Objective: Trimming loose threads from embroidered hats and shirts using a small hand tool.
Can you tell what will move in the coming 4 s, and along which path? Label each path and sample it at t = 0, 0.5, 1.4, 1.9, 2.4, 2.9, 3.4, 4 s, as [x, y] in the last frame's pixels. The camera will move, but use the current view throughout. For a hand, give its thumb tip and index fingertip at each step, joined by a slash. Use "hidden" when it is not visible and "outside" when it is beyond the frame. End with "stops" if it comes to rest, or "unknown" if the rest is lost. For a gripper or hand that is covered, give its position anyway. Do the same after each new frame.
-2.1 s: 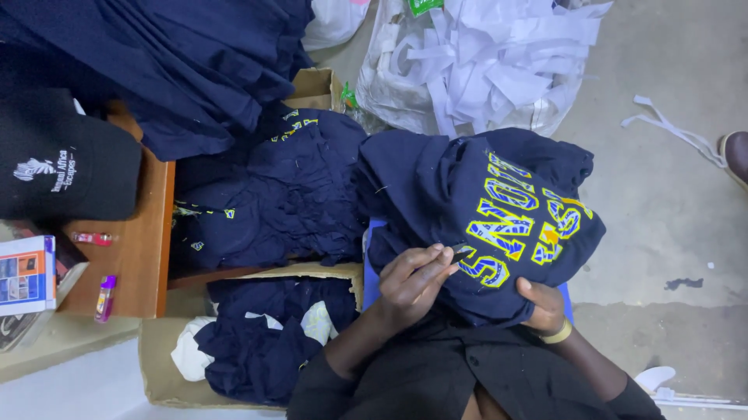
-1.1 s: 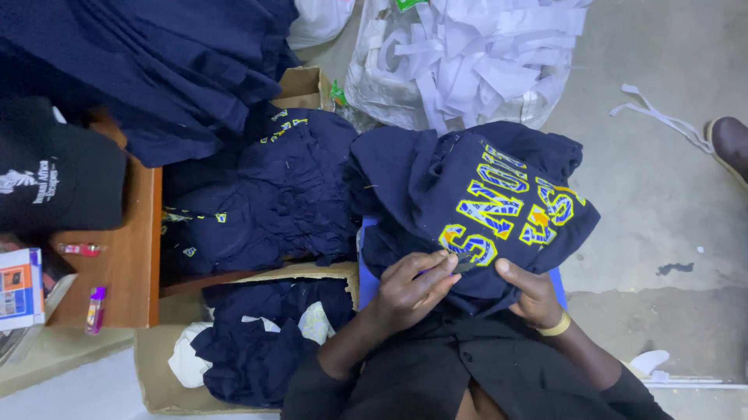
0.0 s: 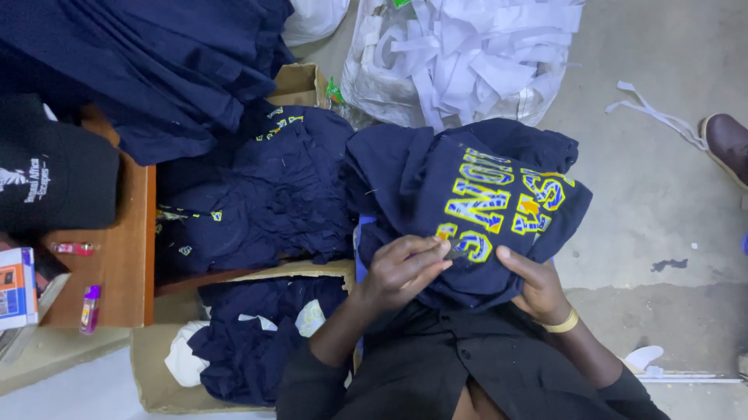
small purple thread snips: [449, 252] [447, 254] [465, 262] [446, 254] [450, 256] [448, 257] [448, 252] [457, 258]
left hand: [447, 260]/[448, 249] [452, 260]/[446, 244] [472, 269]/[467, 256] [443, 267]/[451, 256] [438, 268]/[455, 259] [442, 266]/[454, 259] [452, 257]/[454, 248] [459, 267]/[462, 257]
right hand: [508, 247]/[499, 219] [500, 249]/[497, 219] [488, 276]/[489, 249] [485, 268]/[484, 235] stops

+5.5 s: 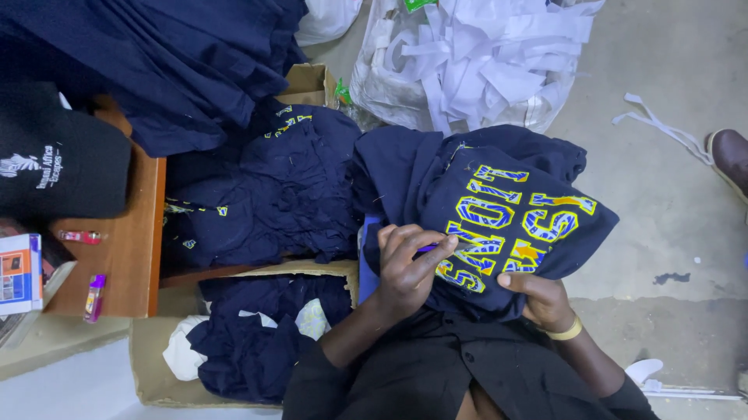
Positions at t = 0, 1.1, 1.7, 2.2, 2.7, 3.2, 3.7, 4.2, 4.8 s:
left hand: [450, 247]/[458, 239] [441, 247]/[443, 239] [440, 249]/[442, 236] [438, 246]/[443, 238] [435, 248]/[441, 240] [439, 246]/[445, 240] [449, 262]/[435, 243] [452, 259]/[439, 245] [446, 252]/[437, 243]
right hand: [501, 277]/[497, 243] [513, 280]/[493, 235] [525, 282]/[494, 224] [529, 278]/[494, 225] [527, 279]/[493, 227] [526, 280]/[499, 225] [535, 278]/[490, 234] [536, 278]/[492, 230] [522, 283]/[496, 232]

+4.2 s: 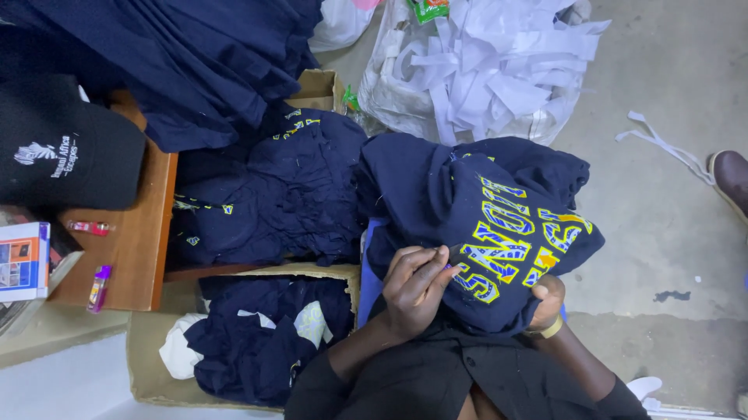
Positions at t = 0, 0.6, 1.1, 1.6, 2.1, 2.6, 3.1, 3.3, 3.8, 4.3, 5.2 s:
small purple thread snips: [448, 261] [447, 252] [428, 246] [454, 261] [449, 265] [447, 267] [450, 260] [476, 280] [435, 244] [447, 263] [443, 254]
left hand: [458, 265]/[446, 251] [451, 258]/[444, 248] [445, 248]/[437, 237] [461, 266]/[462, 253] [457, 269]/[458, 262] [456, 270]/[463, 266] [465, 261]/[464, 243] [489, 289]/[492, 272] [453, 247]/[451, 234] [463, 262]/[466, 260] [447, 255]/[446, 246]
right hand: [541, 286]/[499, 238] [527, 290]/[502, 239] [500, 291]/[490, 265] [500, 275]/[495, 247] [511, 265]/[502, 248] [497, 263]/[491, 245] [464, 320]/[460, 294] [514, 243]/[504, 231] [533, 249]/[514, 236] [527, 252]/[503, 237] [533, 274]/[511, 235]

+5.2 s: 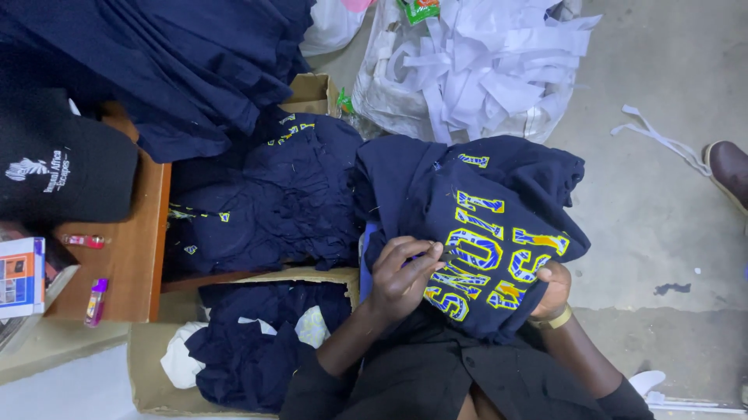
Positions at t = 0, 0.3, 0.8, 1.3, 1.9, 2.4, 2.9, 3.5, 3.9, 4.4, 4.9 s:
navy shirt with ISK LIONS lettering: [482, 236] [479, 235] [486, 235] [486, 235] [478, 233] [479, 235] [480, 235] [478, 233] [480, 235] [469, 225] [466, 237]
small purple thread snips: [437, 255] [430, 257] [440, 259] [443, 260] [463, 268] [447, 258] [434, 249] [444, 247] [414, 222] hidden hidden
left hand: [442, 257]/[441, 248] [439, 256]/[443, 252] [452, 259]/[451, 249] [458, 262]/[456, 247] [469, 274]/[469, 252] [453, 263]/[447, 244] [441, 253]/[432, 237] [447, 250]/[446, 240] [417, 224]/[410, 207] [455, 262]/[463, 249] [408, 182]/[385, 155]
right hand: [526, 273]/[504, 235] [523, 281]/[502, 248] [508, 299]/[500, 279] [498, 284]/[498, 269] [495, 269]/[492, 254] [494, 274]/[474, 255] [492, 274]/[475, 264] [490, 271]/[476, 261] [485, 269]/[471, 259] [466, 264]/[460, 257] [486, 267]/[483, 256]

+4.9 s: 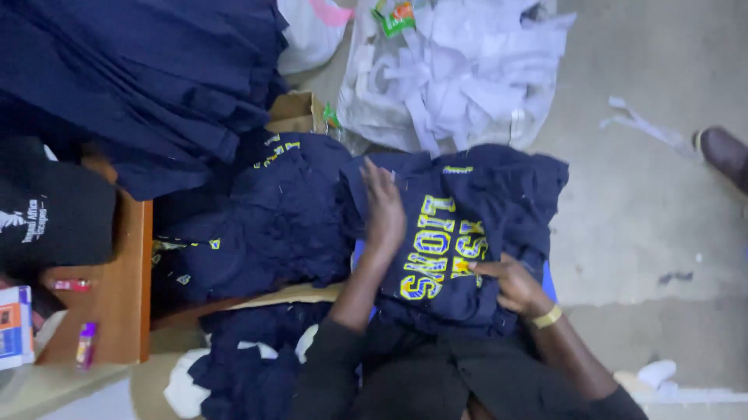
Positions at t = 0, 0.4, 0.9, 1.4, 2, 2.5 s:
small purple thread snips: hidden hidden hidden [412, 235] [454, 265] [483, 301]
left hand: [394, 186]/[368, 160] [404, 184]/[409, 160] [448, 308]/[468, 296] [406, 230]/[399, 197] [470, 269]/[461, 228] [486, 310]/[494, 280]
right hand: [481, 264]/[477, 253] [460, 259]/[457, 241] [484, 241]/[476, 227] [489, 232]/[478, 214] [526, 207]/[508, 199] [525, 220]/[512, 219]

